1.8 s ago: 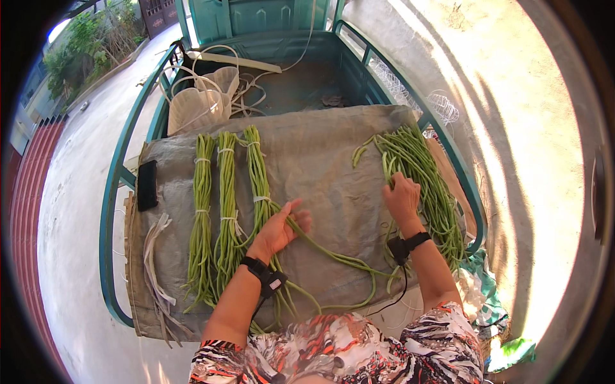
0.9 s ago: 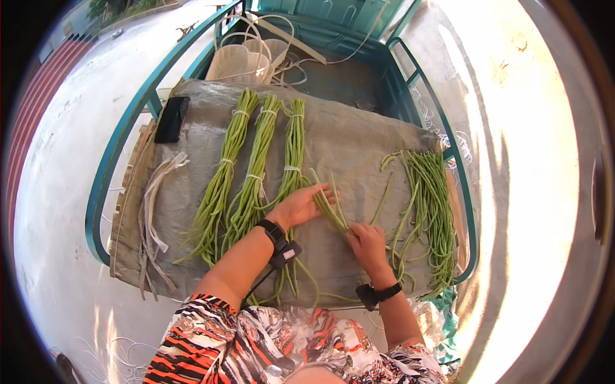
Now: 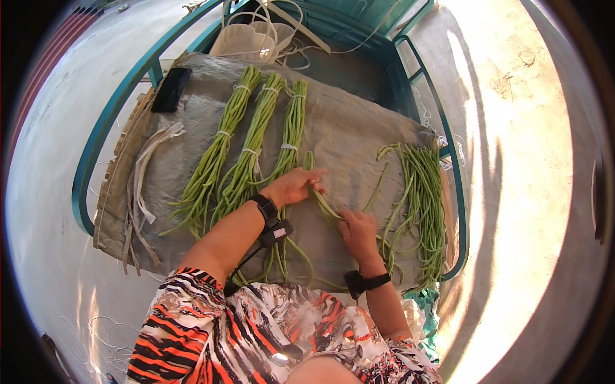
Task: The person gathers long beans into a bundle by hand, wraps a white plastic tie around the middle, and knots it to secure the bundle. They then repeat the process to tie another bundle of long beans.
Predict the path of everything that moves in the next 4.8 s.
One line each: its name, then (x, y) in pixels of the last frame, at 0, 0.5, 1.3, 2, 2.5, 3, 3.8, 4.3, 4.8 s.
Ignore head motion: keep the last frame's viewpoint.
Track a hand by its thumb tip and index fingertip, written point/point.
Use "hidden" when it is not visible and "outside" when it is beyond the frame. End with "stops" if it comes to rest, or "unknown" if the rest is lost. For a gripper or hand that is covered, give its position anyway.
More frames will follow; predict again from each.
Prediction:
untied bunch of long beans: (324, 204) (326, 210) (326, 205) (324, 217) stops
thin long bean: (374, 192) (372, 200) (338, 210) hidden hidden hidden hidden hidden hidden
pale long bean: hidden hidden hidden (402, 206) (338, 213) (329, 224) hidden hidden hidden
right hand: (344, 218)/(344, 211) (366, 206)/(376, 202) (346, 222)/(342, 207) (399, 204)/(406, 201) (345, 237)/(344, 223) (349, 264)/(344, 248) (359, 259)/(358, 248) (420, 242)/(424, 245) (401, 194)/(410, 188)

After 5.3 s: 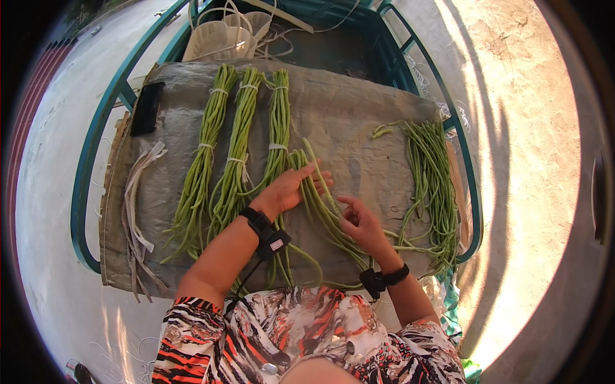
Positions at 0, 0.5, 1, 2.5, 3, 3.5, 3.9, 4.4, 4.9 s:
untied bunch of long beans: (325, 213) (324, 205) (322, 212) (322, 204) (322, 203) (324, 197) (322, 200) (319, 204) (324, 210)
left hand: (312, 159)/(320, 161) (310, 159)/(319, 159) (306, 157)/(303, 172) (313, 162)/(320, 158) (314, 163)/(316, 159) (313, 161)/(319, 154) (313, 159)/(318, 160) (312, 161)/(313, 164) (311, 159)/(313, 165)
right hand: (342, 219)/(340, 198) (350, 230)/(346, 213) (359, 216)/(359, 213) (347, 212)/(348, 203) (351, 204)/(353, 196) (347, 210)/(348, 200) (343, 210)/(344, 202) (340, 216)/(341, 203) (375, 208)/(385, 200)

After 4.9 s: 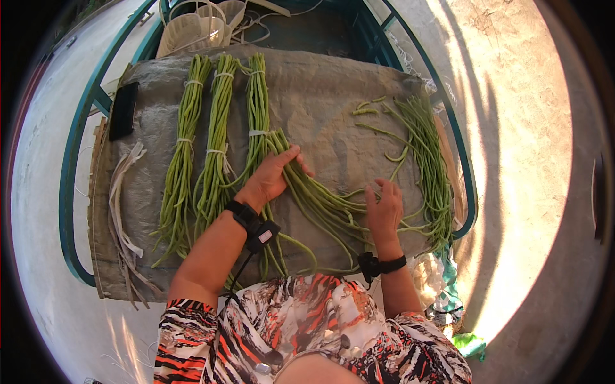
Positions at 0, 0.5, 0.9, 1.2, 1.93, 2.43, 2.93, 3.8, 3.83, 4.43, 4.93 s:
curved long bean: (398, 167) (395, 180) (306, 204) (313, 198) (331, 187) hidden hidden hidden hidden hidden hidden
left hand: (295, 143)/(297, 149) (299, 147)/(302, 148) (300, 146)/(307, 150) (301, 148)/(309, 153) (297, 145)/(309, 145) (295, 142)/(307, 145) (294, 141)/(301, 151) (296, 145)/(305, 151) (296, 145)/(306, 151) (298, 145)/(312, 151) (299, 145)/(305, 139)
right hand: (365, 188)/(375, 179) (397, 179)/(395, 168) (332, 225)/(323, 211) (340, 210)/(329, 197) (380, 220)/(373, 212) (390, 233)/(383, 226) (395, 228)/(390, 222) (365, 163)/(364, 158) (360, 168)/(358, 162) (328, 232)/(327, 223) (342, 228)/(337, 219)

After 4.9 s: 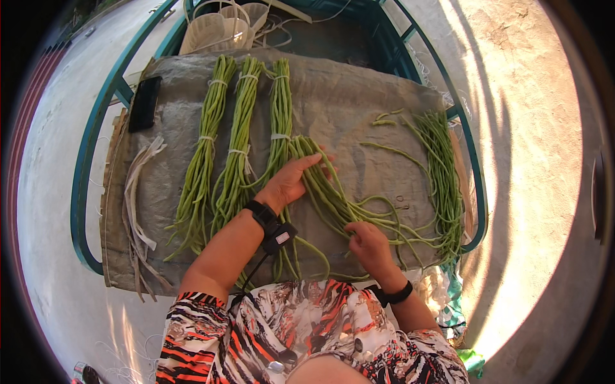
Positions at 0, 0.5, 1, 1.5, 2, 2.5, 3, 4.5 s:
untied bunch of long beans: (332, 197) (331, 194) (334, 201) (332, 203) (326, 190) (326, 180) (330, 182) (321, 201)
slender long bean: (404, 155) (404, 155) (404, 155) (382, 159) (340, 179) hidden hidden hidden
left hand: (319, 152)/(325, 145) (317, 149)/(321, 149) (317, 151)/(318, 156) (317, 151)/(324, 155) (319, 153)/(327, 152) (317, 145)/(325, 153) (312, 139)/(320, 149) (301, 144)/(302, 150)
right hand: (356, 235)/(351, 226) (353, 233)/(345, 223) (395, 166)/(395, 156) (381, 159)/(381, 155) (336, 177)/(337, 169) (324, 191)/(341, 160) (338, 202)/(341, 183) (398, 167)/(401, 156)

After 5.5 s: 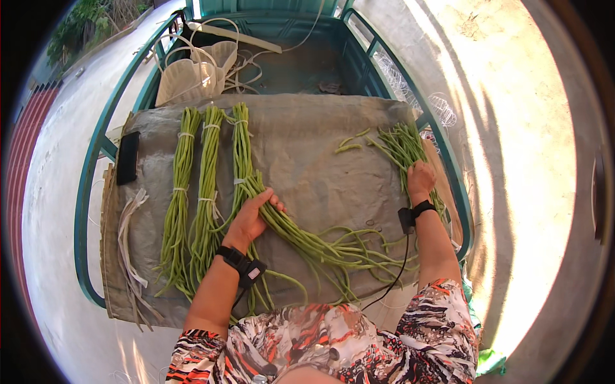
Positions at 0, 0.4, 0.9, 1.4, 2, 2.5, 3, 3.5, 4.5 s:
untied bunch of long beans: (296, 235) (298, 238) (291, 225) (291, 228) (292, 226) (297, 236) (297, 238) (298, 237) (294, 221)
single long bean: (411, 168) (374, 176) (305, 226) (310, 220) (307, 222) hidden hidden hidden hidden
left hand: (269, 187)/(269, 196) (272, 187)/(275, 189) (271, 189)/(278, 182) (273, 194)/(274, 183) (271, 191)/(274, 185) (268, 186)/(268, 197) (268, 187)/(268, 196) (269, 186)/(272, 187) (276, 182)/(283, 182)
right hand: (410, 167)/(416, 164) (372, 180)/(376, 178) (304, 233)/(307, 224) (309, 228)/(315, 223) (309, 226)/(313, 223) (357, 238)/(362, 240) (398, 169)/(404, 158) (400, 163)/(404, 157) (307, 209)/(314, 196)

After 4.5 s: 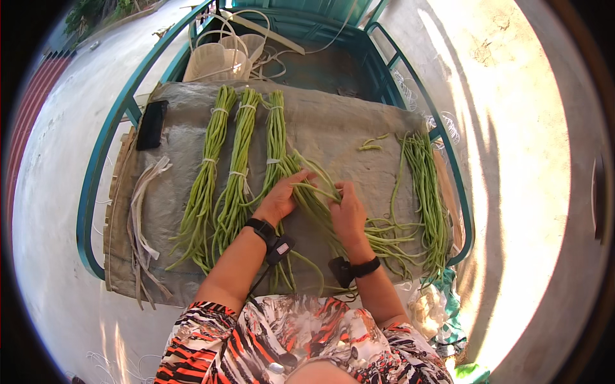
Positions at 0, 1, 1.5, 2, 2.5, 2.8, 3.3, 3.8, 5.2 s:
right hand: (332, 196)/(340, 184) (325, 204)/(328, 200) (326, 194)/(324, 184) (326, 191)/(323, 186) (347, 175)/(347, 171) (369, 151)/(364, 139) (396, 148)/(394, 140) (402, 152)/(404, 152) (379, 220)/(382, 223)

